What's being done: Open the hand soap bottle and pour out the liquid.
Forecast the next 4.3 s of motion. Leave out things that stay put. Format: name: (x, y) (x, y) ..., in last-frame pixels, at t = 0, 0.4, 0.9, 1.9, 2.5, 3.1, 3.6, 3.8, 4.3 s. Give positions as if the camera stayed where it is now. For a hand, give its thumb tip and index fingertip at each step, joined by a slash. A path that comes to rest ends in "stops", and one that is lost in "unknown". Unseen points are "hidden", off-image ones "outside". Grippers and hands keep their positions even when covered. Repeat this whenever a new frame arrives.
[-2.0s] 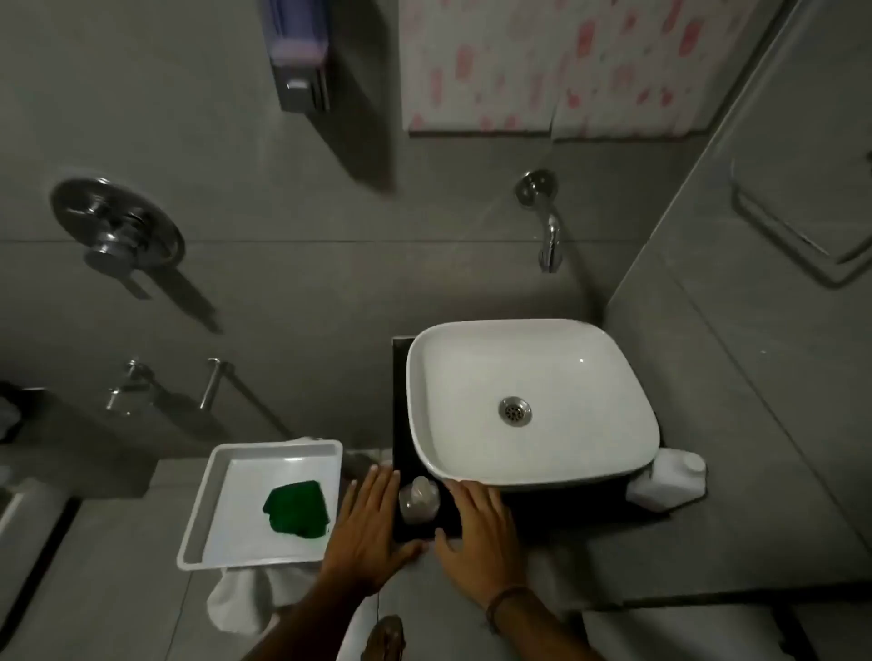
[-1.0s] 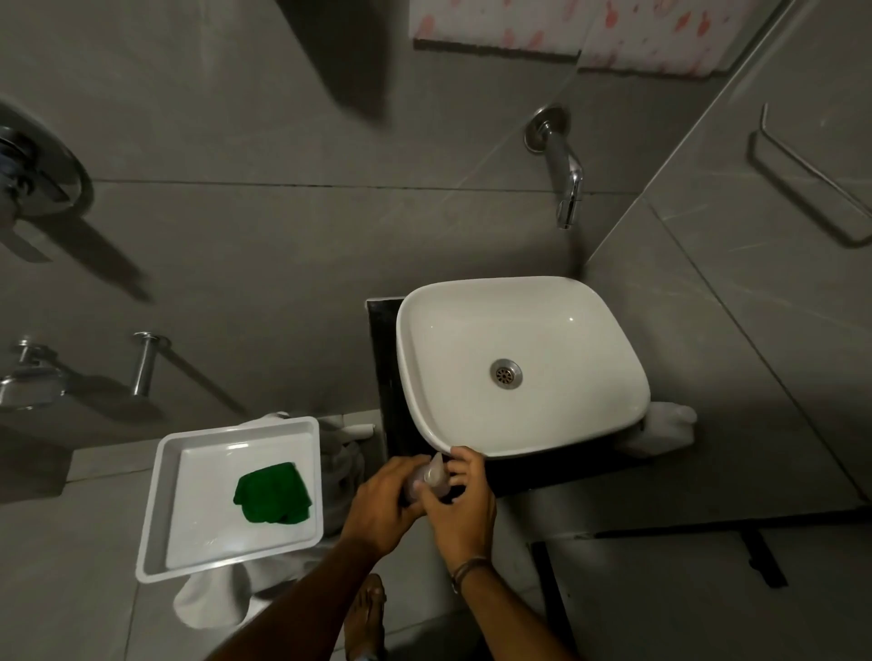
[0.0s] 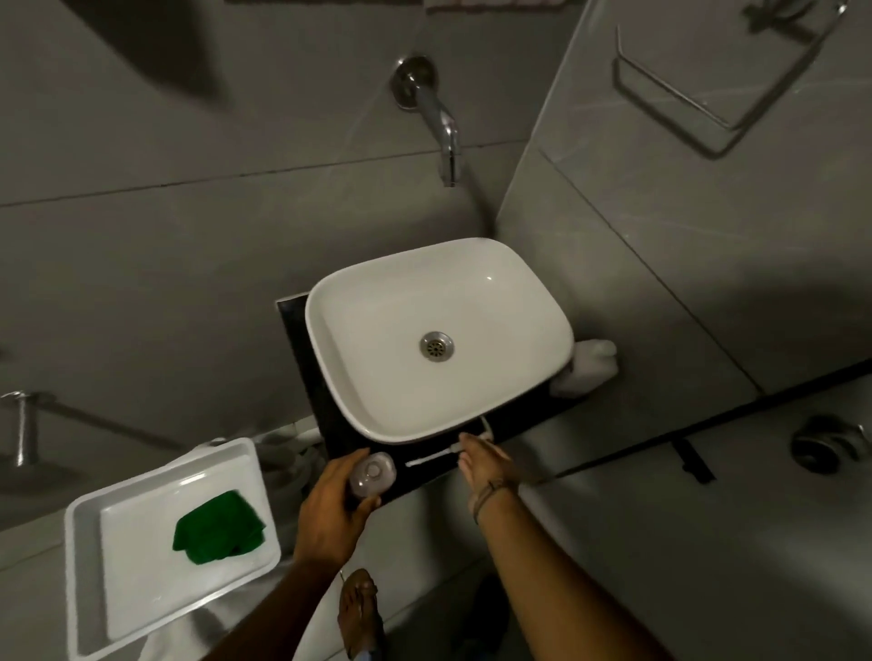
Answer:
white soap refill bottle: (586, 369) (586, 369) (586, 369) (606, 364) (637, 368) (603, 369) (600, 369) (601, 369) (607, 375)
small white bottle cap: (605, 350) (605, 350) (605, 350) (611, 353) hidden hidden (632, 346) (636, 348) (643, 349)
left hand: (378, 501)/(366, 453) (382, 502)/(367, 453) (411, 528)/(347, 444) (625, 382)/(594, 343) (660, 394)/(639, 340) (630, 398)/(584, 337) (632, 395)/(580, 335) (636, 398)/(580, 338) (637, 405)/(592, 337)
right hand: (457, 438)/(458, 440) (451, 440)/(454, 439) (456, 450)/(463, 459) (612, 395)/(608, 370) (637, 339)/(649, 333) (613, 364)/(608, 315) (624, 374)/(607, 314) (631, 378)/(608, 326) (644, 372)/(624, 343)

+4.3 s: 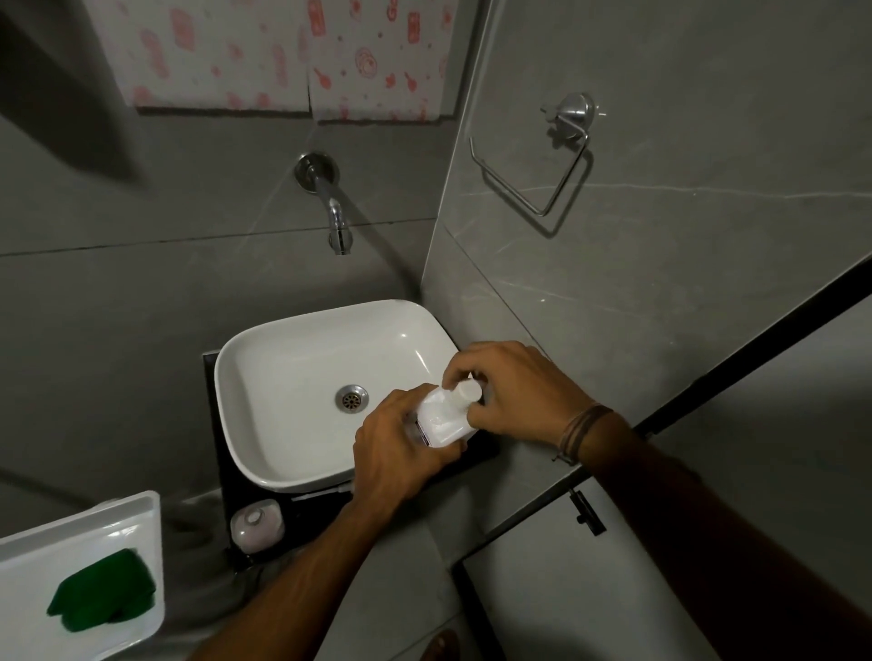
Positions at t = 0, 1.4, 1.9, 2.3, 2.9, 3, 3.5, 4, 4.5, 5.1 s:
small clear soap bottle: (258, 526) (258, 526) (258, 526) (258, 527) (182, 490) (160, 479) (120, 447) (109, 440) stops
white soap refill bottle: (446, 416) (370, 496) (340, 494) (314, 511) (259, 401) (238, 383) (230, 326) (215, 301) (214, 293) (218, 285)
small white bottle cap: (470, 391) (421, 468) stops
left hand: (469, 443)/(434, 382) (390, 526)/(361, 468) (272, 525)/(246, 472) (263, 555)/(244, 505) (206, 517)/(160, 457) (187, 510)/(135, 447) (142, 481)/(90, 411) (132, 473)/(79, 400) (122, 470)/(60, 398) (128, 470)/(70, 399)
right hand: (463, 410)/(445, 384) (389, 569)/(407, 474) (309, 524)/(345, 466) (284, 535)/(325, 469) (230, 452)/(246, 354) (229, 432)/(213, 337) (218, 363)/(161, 307) (210, 344)/(127, 293) (207, 335)/(132, 283) (206, 332)/(143, 280)

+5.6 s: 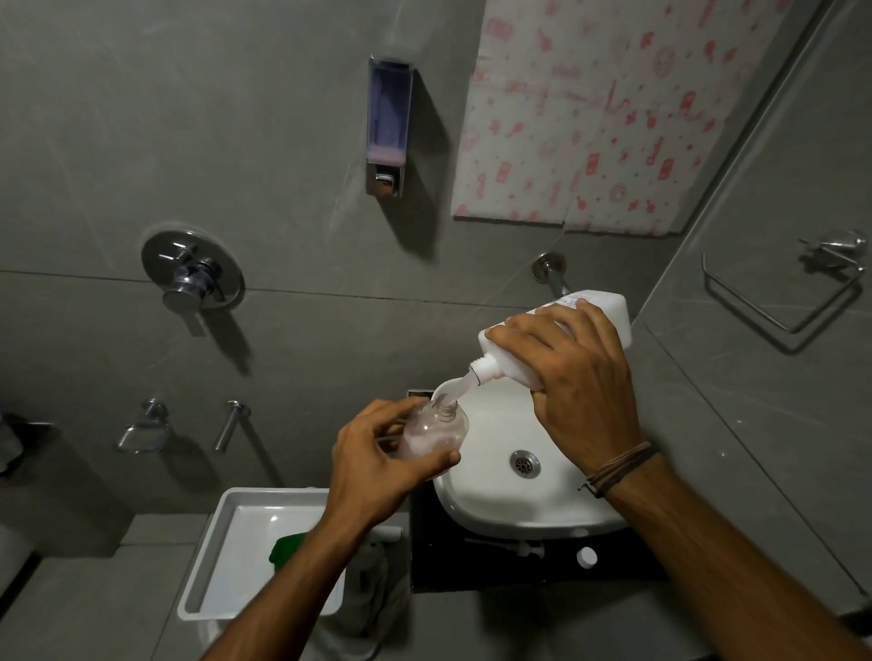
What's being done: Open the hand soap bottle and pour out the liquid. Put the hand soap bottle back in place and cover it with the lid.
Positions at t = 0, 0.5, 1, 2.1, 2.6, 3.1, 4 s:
small clear soap bottle: (432, 432) (440, 435) (443, 440) (513, 500) (527, 498) (475, 494) (441, 517)
soap pump lid with tube: (523, 548) (523, 548) (523, 548) (523, 548) (523, 548) (523, 548) (542, 568)
white soap refill bottle: (552, 339) (562, 340) (559, 359) (671, 548) (675, 530) (667, 537) (667, 537)
left hand: (458, 456)/(431, 398) (464, 462)/(437, 404) (466, 467)/(438, 407) (519, 545)/(512, 486) (531, 542)/(527, 489) (482, 529)/(472, 476) (456, 544)/(437, 490)
right hand: (537, 365)/(504, 331) (543, 371)/(513, 336) (536, 384)/(505, 349) (645, 547)/(692, 543) (650, 525)/(704, 542) (529, 561)/(551, 564) (542, 556)/(544, 549)

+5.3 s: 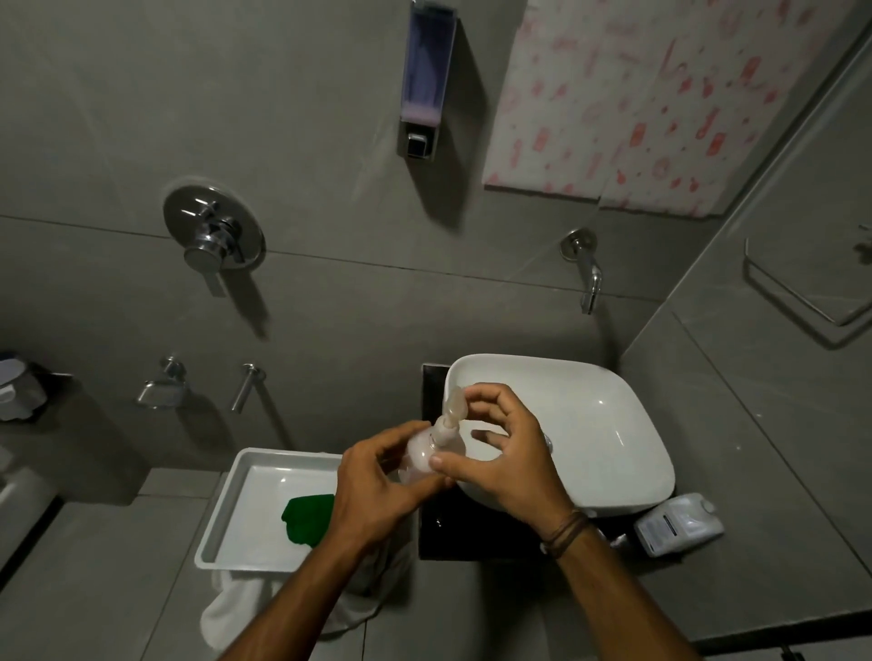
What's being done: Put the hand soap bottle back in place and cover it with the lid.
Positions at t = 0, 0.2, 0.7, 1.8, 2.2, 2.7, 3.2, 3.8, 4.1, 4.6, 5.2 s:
small clear soap bottle: (429, 457) (431, 452) (440, 452) (456, 451) (455, 450) (454, 451) (454, 451) (462, 492) (455, 521) (450, 510) (451, 513)
soap pump lid with tube: (451, 416) (454, 414) (463, 418) (488, 420) (488, 422) (486, 426) (479, 427) (472, 476) (462, 511) (456, 502) (454, 503)
left hand: (451, 469)/(428, 420) (453, 467)/(431, 417) (465, 471)/(442, 416) (478, 473)/(460, 416) (474, 471)/(455, 416) (470, 475)/(456, 419) (472, 474)/(457, 419) (476, 511)/(462, 459) (461, 545)/(453, 498) (452, 535)/(445, 491) (455, 549)/(430, 481)
right hand: (432, 450)/(459, 394) (434, 439)/(462, 384) (447, 441)/(472, 367) (465, 441)/(481, 373) (463, 446)/(474, 377) (480, 435)/(473, 390) (464, 423)/(462, 397) (463, 523)/(473, 470) (457, 548)/(464, 505) (454, 536)/(465, 499) (460, 547)/(475, 507)

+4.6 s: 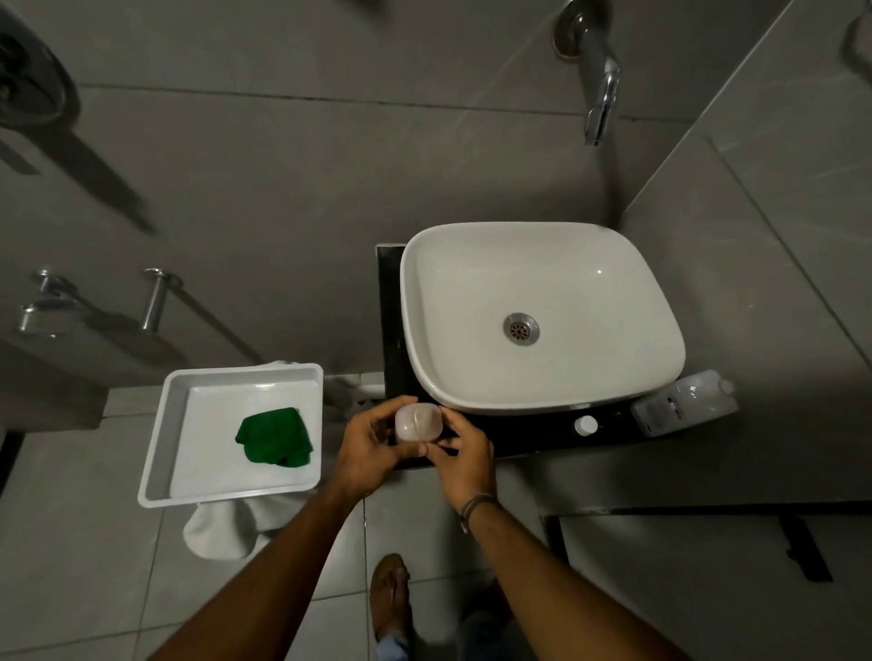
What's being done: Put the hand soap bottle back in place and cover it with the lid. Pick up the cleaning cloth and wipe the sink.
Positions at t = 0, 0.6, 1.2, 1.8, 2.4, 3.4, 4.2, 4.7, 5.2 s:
white soap refill bottle: (684, 403) (684, 403) (684, 403) (708, 409) (747, 377) (734, 355) (495, 338) (184, 419) (177, 448)
small white bottle cap: (586, 425) (586, 425) (615, 427) (647, 429) (826, 316) outside (547, 289) (157, 399) (153, 441)
left hand: (422, 451)/(411, 402) (426, 468)/(391, 395) (610, 443)/(614, 407) (657, 435)/(656, 419) (854, 335)/(839, 301) outside (543, 304)/(555, 247) (165, 446)/(137, 378) (155, 468)/(142, 423)
right hand: (425, 452)/(435, 409) (433, 462)/(448, 416) (663, 433)/(722, 431) (686, 414)/(732, 404) (724, 377)/(795, 348) (720, 379)/(818, 309) (487, 382)/(526, 294) (162, 456)/(173, 384) (147, 462)/(166, 437)

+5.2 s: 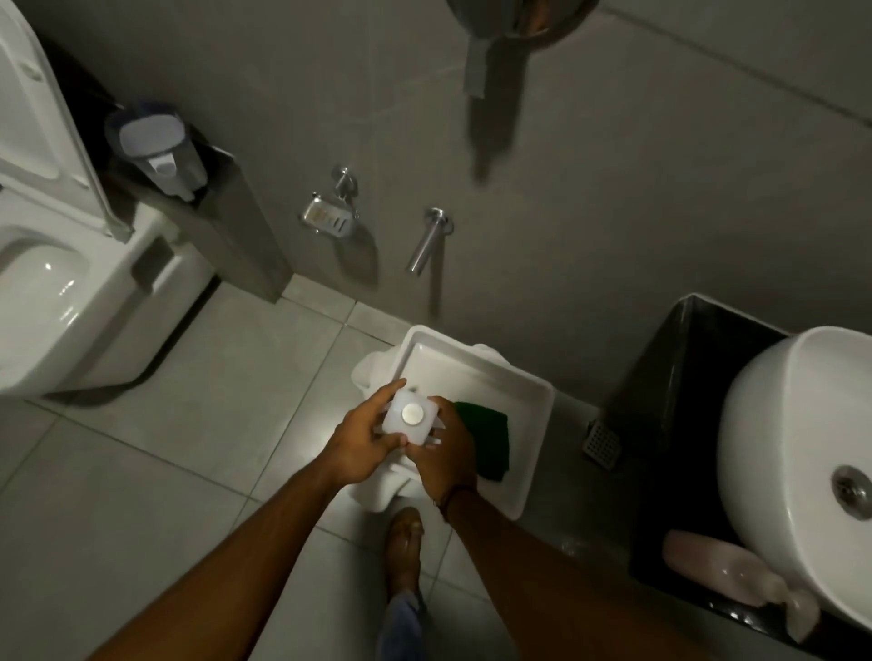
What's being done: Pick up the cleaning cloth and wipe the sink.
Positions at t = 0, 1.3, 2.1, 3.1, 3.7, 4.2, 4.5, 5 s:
green cleaning cloth: (482, 439) (480, 434) outside outside outside outside outside outside
left hand: (403, 439)/(402, 383) (467, 525)/(455, 467) outside outside outside outside outside outside
right hand: (397, 428)/(414, 407) (483, 459)/(480, 412) outside outside outside outside outside outside

